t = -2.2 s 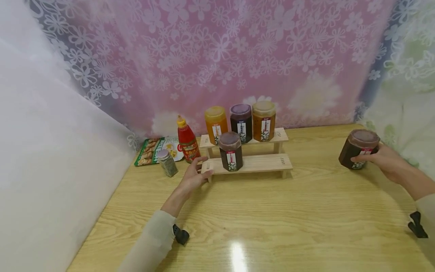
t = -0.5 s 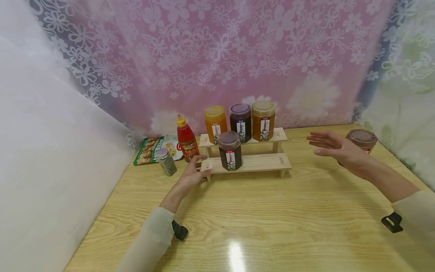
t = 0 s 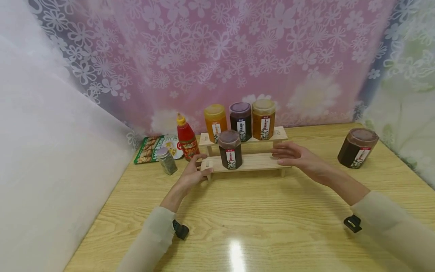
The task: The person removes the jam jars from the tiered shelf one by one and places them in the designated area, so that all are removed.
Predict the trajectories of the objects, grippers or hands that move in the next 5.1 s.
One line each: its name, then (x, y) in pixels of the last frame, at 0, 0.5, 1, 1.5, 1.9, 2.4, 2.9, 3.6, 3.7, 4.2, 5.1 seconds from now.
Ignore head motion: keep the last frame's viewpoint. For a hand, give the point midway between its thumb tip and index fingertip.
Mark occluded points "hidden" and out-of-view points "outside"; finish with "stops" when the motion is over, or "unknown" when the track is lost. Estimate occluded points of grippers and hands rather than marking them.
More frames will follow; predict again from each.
dark red jam jar: (230, 150) (230, 150) (230, 150) (230, 150) (231, 150) (239, 154) (260, 160) (302, 151) (308, 149) (324, 148) (321, 149)
right hand: (280, 152) (256, 153) (242, 153) (233, 152) (232, 152) (239, 156) (261, 160) (302, 151) (307, 149) (329, 146) unknown

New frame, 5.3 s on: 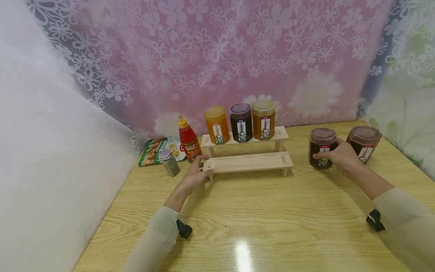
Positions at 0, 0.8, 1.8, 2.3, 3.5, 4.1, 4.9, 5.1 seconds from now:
amber jam jar with pale lid: (264, 119) (264, 119) (264, 119) (264, 119) (271, 124) (282, 133) (319, 153) (331, 161)
right hand: (329, 145) (325, 144) (305, 114) (278, 117) (272, 127) (283, 135) (324, 153) (336, 161)

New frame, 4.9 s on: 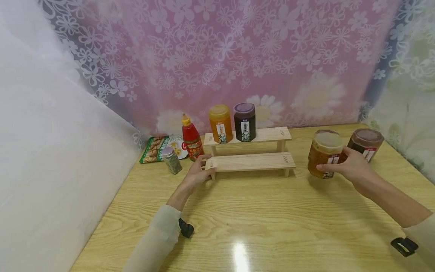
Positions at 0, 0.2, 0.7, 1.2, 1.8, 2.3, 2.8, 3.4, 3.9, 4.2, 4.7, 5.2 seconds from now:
amber jam jar with pale lid: (325, 153) (337, 162) (363, 169) (378, 167) (382, 168) (377, 167) stops
right hand: (327, 155) (339, 162) (363, 167) (379, 159) (381, 160) (392, 146) (367, 130) (317, 127) (289, 123) (271, 123) (250, 124) (248, 125)

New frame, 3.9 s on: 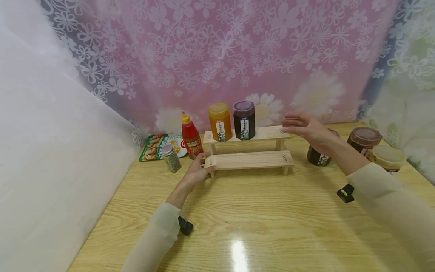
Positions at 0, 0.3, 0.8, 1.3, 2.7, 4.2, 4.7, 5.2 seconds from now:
dark purple jam jar: (244, 120) (244, 120) (245, 120) (246, 121) (297, 145) (333, 165) (333, 166) (331, 162)
right hand: (288, 122) (270, 122) (250, 123) (247, 123) (298, 146) (335, 164) (340, 158) (335, 137)

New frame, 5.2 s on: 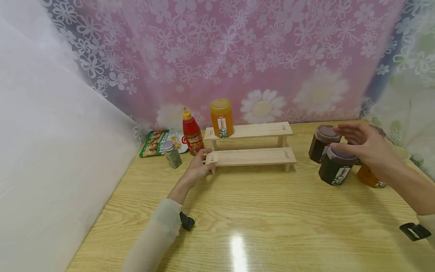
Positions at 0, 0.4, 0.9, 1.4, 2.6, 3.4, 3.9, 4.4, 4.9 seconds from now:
orange jam jar: (222, 118) (222, 118) (222, 118) (222, 118) (232, 122) (264, 142) (306, 168) (341, 178) hidden
right hand: (338, 135) (304, 127) (269, 123) (243, 120) (233, 122) (262, 143) (305, 167) (342, 178) unknown

